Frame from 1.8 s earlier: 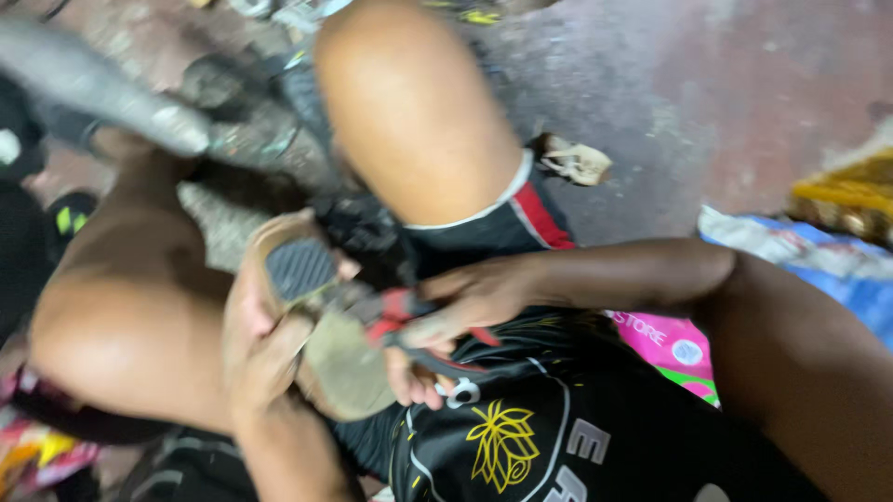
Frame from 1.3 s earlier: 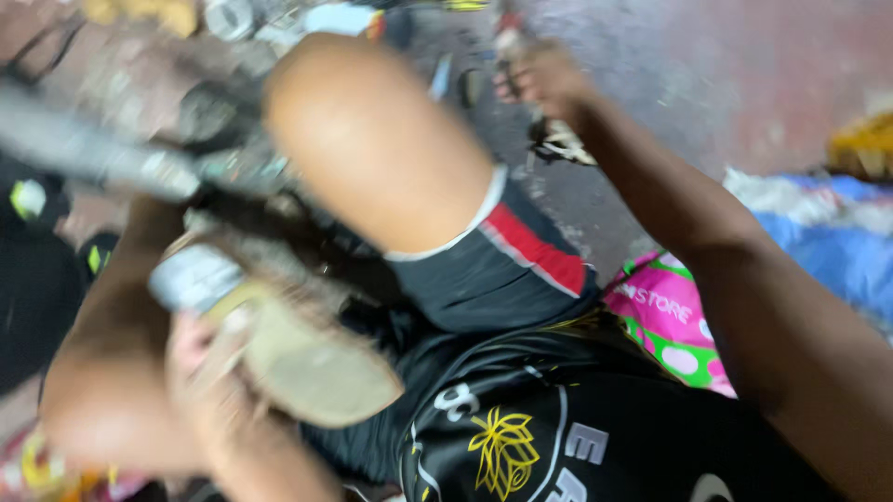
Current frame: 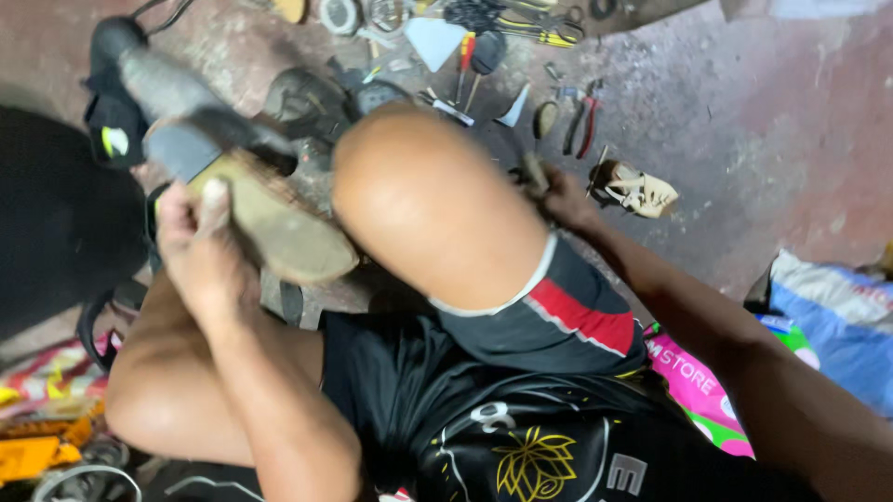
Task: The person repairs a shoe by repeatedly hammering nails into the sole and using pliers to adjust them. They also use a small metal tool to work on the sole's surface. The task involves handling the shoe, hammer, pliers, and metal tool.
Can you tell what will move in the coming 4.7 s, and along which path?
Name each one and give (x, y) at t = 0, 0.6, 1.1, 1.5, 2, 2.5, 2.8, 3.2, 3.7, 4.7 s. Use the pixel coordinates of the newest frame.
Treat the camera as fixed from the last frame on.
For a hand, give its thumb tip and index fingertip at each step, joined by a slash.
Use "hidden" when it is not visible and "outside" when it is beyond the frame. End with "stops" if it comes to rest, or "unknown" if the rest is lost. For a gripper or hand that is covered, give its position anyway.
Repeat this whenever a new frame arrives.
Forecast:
brown shoe with tan sole and black heel: (254, 206) (293, 206) (289, 183) (286, 178) (297, 173) (285, 181) (334, 264) (337, 281) (255, 246) (160, 248)
wooden-handled metal bar hammer: (527, 165) (433, 192) (331, 176) (338, 171) (331, 176) (382, 175) (397, 158) (396, 147) (424, 162) (499, 211)
left hand: (218, 187)/(208, 190) (253, 174)/(252, 181) (252, 161)/(253, 165) (251, 159)/(251, 162) (257, 156)/(255, 157) (247, 161)/(247, 165) (310, 241)/(313, 221) (320, 253)/(308, 222) (354, 254)/(357, 231) (125, 304)/(137, 276)
right hand: (527, 189)/(527, 172) (451, 246)/(439, 199) (370, 218)/(381, 185) (370, 214)/(379, 182) (364, 219)/(379, 188) (370, 206)/(382, 196) (372, 207)/(370, 192) (366, 208)/(390, 185) (372, 200)/(387, 177) (500, 194)/(511, 179)

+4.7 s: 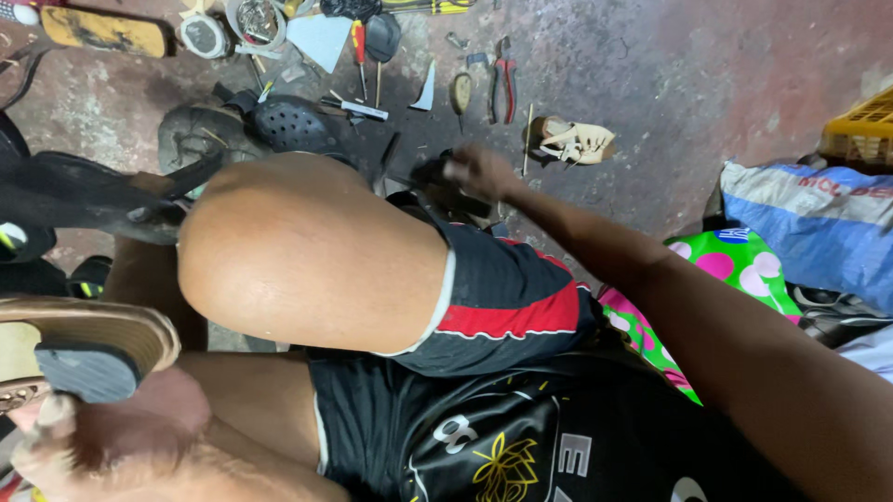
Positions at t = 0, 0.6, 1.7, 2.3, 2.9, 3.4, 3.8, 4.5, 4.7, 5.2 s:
brown shoe with tan sole and black heel: (70, 349) outside (47, 348) (103, 269) (73, 323) (94, 295) (92, 289) (103, 270) (115, 253) (121, 259)
small metal awl with wooden handle: (462, 95) (470, 85) (274, 418) (232, 423) hidden hidden hidden (230, 447) (208, 463) (180, 440)
left hand: (46, 423)/(51, 387) (156, 400)/(130, 304) (48, 439)/(152, 321) (160, 373)/(143, 308) (66, 426)/(203, 292) (87, 383)/(206, 279) (69, 389)/(197, 269) (104, 371)/(116, 276) (141, 352)/(133, 275) (167, 350)/(138, 290)
right hand: (450, 170)/(458, 151) (453, 63)/(465, 58) (286, 389)/(235, 386) (286, 375)/(216, 371) (289, 362)/(231, 345) (247, 361)/(227, 339) (255, 362)/(189, 368) (274, 386)/(215, 379) (259, 399)/(203, 402) (270, 379)/(214, 370)

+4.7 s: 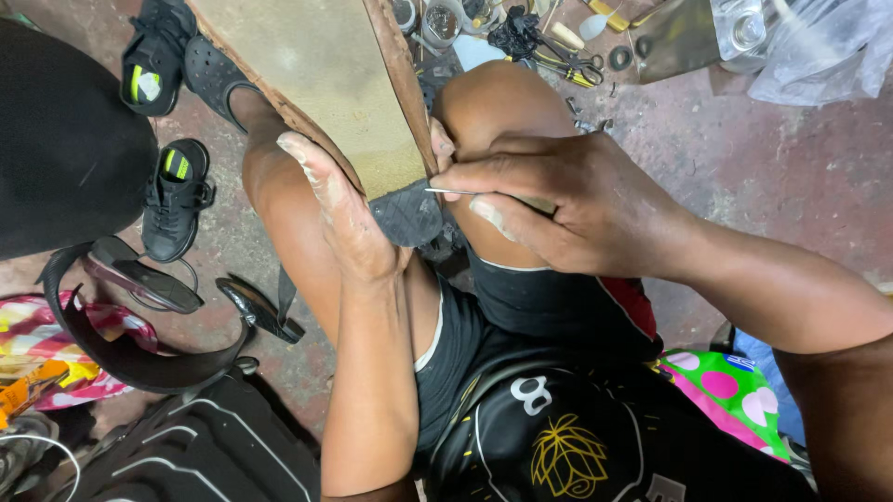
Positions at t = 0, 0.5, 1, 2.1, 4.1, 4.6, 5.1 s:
brown shoe with tan sole and black heel: (328, 84) (344, 85) (355, 82) (259, 48) (172, 43) (198, 33) (206, 47)
small metal awl with wooden handle: (495, 198) (468, 180) hidden hidden (547, 134) stops
left hand: (294, 175)/(315, 114) (339, 175)/(316, 126) (349, 157)/(417, 136) (251, 142)/(321, 89) (236, 104)/(252, 110) (240, 91)/(260, 91) (245, 97)/(272, 88)
right hand: (482, 205)/(449, 182) (487, 199)/(456, 168) (486, 203)/(460, 159) (541, 153)/(545, 148) unknown

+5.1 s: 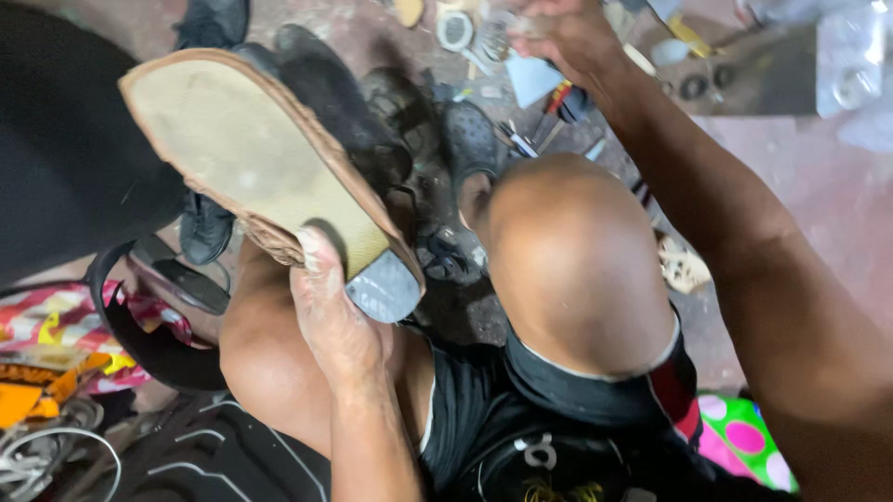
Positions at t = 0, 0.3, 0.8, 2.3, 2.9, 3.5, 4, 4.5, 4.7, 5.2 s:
brown shoe with tan sole and black heel: (272, 179) (258, 168) (286, 116) (308, 105) (306, 117) (316, 125) (342, 126) (390, 139) (382, 121) (353, 101)
wooden-handled metal bar hammer: hidden hidden hidden hidden hidden hidden hidden (577, 243) (555, 231) (683, 184)
left hand: (309, 242)/(334, 204) (329, 224)/(325, 191) (353, 156)/(341, 135) (359, 136)/(324, 138) (342, 151)/(281, 158) (383, 164)/(358, 157) (391, 155)/(380, 159) (401, 157)/(391, 160) (402, 143)/(392, 147) (427, 152)/(406, 156)
right hand: (532, 13)/(526, 13) (533, 38)/(522, 25) (458, 149)/(458, 149) (404, 142)/(400, 142) (386, 154)/(382, 148) (399, 151)/(371, 148) (432, 145)/(395, 119) (577, 244)/(593, 222) (575, 253)/(581, 232) (662, 203)/(660, 204)

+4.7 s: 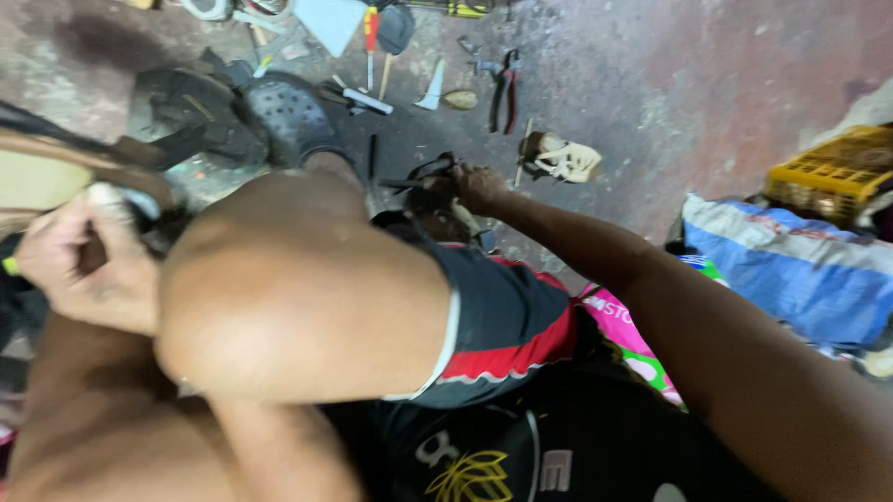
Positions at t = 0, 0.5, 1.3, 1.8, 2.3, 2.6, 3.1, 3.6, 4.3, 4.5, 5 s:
brown shoe with tan sole and black heel: (56, 174) outside outside outside outside outside outside (1, 183) outside outside outside
wooden-handled metal bar hammer: (433, 183) (484, 105) (233, 233) (230, 232) (227, 229) (242, 231) (226, 242) (222, 234) (224, 234) (222, 231) (233, 235)
left hand: (109, 187)/(94, 198) (114, 194)/(87, 211) (115, 203)/(88, 212) (121, 205)/(97, 215) (117, 209)/(75, 216) (135, 212)/(48, 231) (161, 212)/(75, 217) (157, 205)/(86, 212) (159, 205)/(73, 217) stops
right hand: (460, 197)/(459, 173) (476, 128)/(478, 129) (326, 269)/(313, 217) (317, 274)/(301, 221) (315, 270)/(299, 219) (324, 274)/(311, 228) (319, 275)/(301, 227) (319, 262)/(300, 214) (315, 266)/(295, 220) stops

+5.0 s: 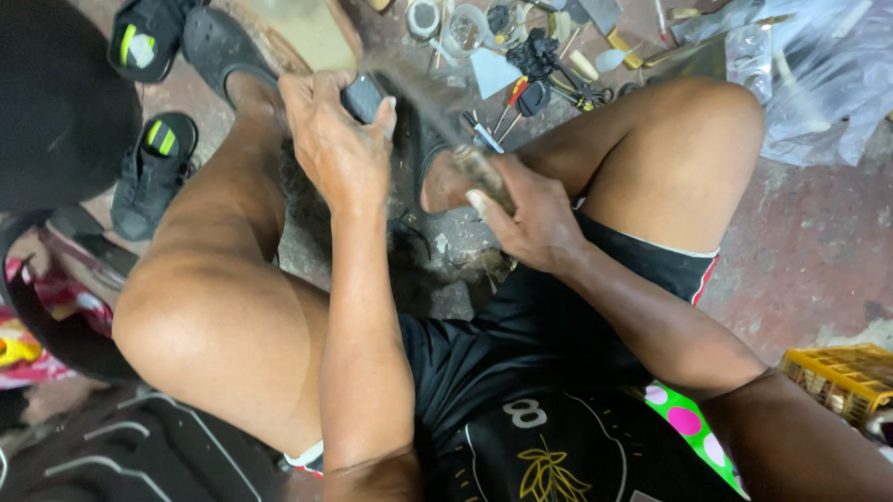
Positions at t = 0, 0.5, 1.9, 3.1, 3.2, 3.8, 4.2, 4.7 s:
brown shoe with tan sole and black heel: (310, 35) (324, 34) (309, 146) hidden hidden (320, 36) (363, 79) (371, 165)
red and black handled pliers: hidden hidden (593, 177) (593, 177) (593, 177) (584, 166) (755, 115) (526, 386)
wooden-handled metal bar hammer: (453, 139) (797, 87) (525, 248) (525, 248) (525, 248) hidden hidden hidden
left hand: (391, 108)/(347, 81) (377, 107)/(338, 75) (325, 241)/(292, 213) unknown
right hand: (474, 196)/(482, 157) (731, 156)/(719, 131) (547, 202)/(550, 201) (577, 151)/(578, 154) (590, 156)/(594, 160) (581, 167)/(578, 177) (708, 168)/(695, 153) (568, 355)/(508, 352)

